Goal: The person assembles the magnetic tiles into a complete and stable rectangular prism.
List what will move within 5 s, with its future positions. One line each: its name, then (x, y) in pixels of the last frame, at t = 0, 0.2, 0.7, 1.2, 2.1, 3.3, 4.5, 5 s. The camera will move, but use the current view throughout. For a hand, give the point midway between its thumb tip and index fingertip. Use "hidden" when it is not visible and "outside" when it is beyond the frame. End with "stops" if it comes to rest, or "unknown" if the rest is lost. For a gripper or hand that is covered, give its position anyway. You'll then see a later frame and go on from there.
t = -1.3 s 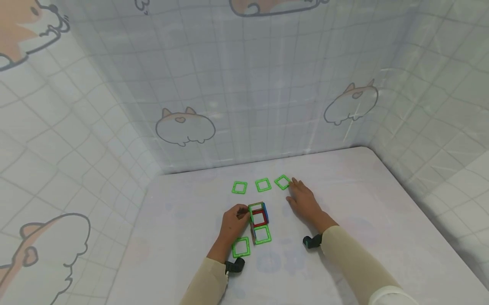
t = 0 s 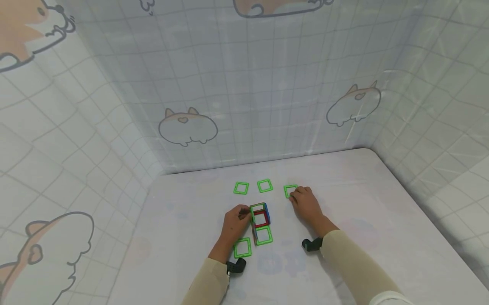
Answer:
green square magnetic tile: (291, 191) (293, 193) (296, 196) (301, 195) (308, 198) (302, 208) (279, 223) (272, 226)
right hand: (284, 198) (285, 200) (289, 204) (297, 203) (305, 205) (299, 216) (273, 234) (266, 236)

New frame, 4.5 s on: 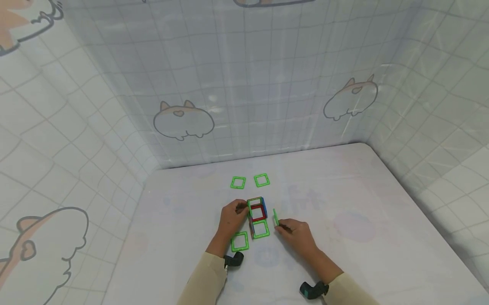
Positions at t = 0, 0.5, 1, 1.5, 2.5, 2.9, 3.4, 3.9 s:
green square magnetic tile: (276, 218) (269, 221) (267, 222) (266, 224) (267, 224) (266, 224) (267, 225) (269, 231)
left hand: (242, 207) (242, 207) (242, 207) (241, 206) (242, 206) (241, 206) (235, 216) (244, 229)
right hand: (270, 229) (263, 231) (261, 232) (259, 233) (260, 233) (261, 235) (261, 237) (261, 243)

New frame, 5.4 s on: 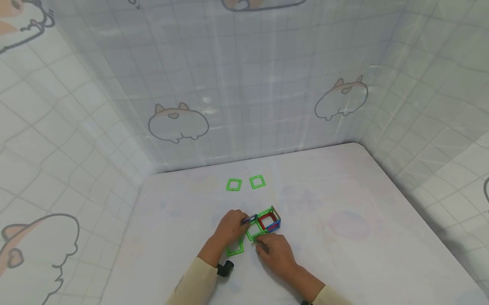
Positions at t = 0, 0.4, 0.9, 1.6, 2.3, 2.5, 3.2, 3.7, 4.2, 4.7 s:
green square magnetic tile: (235, 247) (235, 247) (235, 247) (235, 247) (235, 247) (235, 247) (238, 240) (238, 238) (238, 228) (239, 221)
left hand: (242, 227) (244, 220) (241, 214) (245, 239) (242, 230) (241, 231) (234, 245) (234, 242) (236, 231) (235, 223)
right hand: (249, 245) (267, 243) (272, 221) stops

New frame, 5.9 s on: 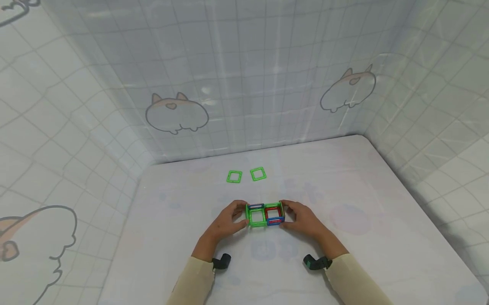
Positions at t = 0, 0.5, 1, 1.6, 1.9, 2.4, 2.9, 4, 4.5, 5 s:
green square magnetic tile: (258, 174) (258, 174) (258, 174) (258, 174) (258, 174) (258, 174) (258, 174) (259, 180) (268, 185) (275, 192)
right hand: (274, 216) (274, 215) (273, 214) (274, 217) (275, 218) (277, 216) (271, 190) (257, 185) (266, 192) (273, 197)

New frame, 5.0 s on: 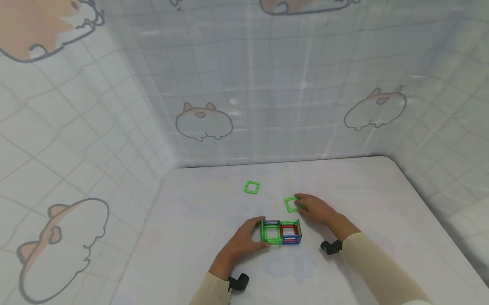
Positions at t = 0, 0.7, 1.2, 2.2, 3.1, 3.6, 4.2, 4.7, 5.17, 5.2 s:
green square magnetic tile: (293, 204) (305, 213) (300, 208) (273, 226) stops
right hand: (291, 209) (301, 222) (297, 216) (269, 231) (277, 227) (292, 229) (290, 232) stops

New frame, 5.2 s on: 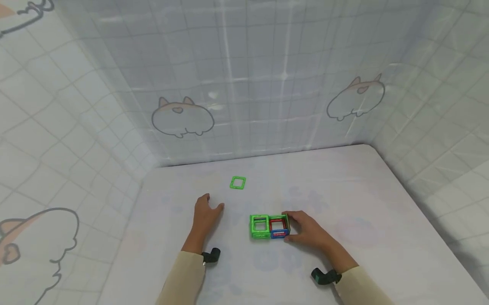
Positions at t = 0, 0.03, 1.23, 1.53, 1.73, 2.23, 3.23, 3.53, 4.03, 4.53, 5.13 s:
green square magnetic tile: (238, 183) (238, 183) (239, 182) (241, 183) (242, 184) (245, 188) (267, 203) (273, 210) (279, 217) (280, 219) (281, 221)
left hand: (208, 201) (209, 200) (230, 184) (231, 186) (231, 188) (236, 189) (261, 205) (267, 213) (273, 220) stops

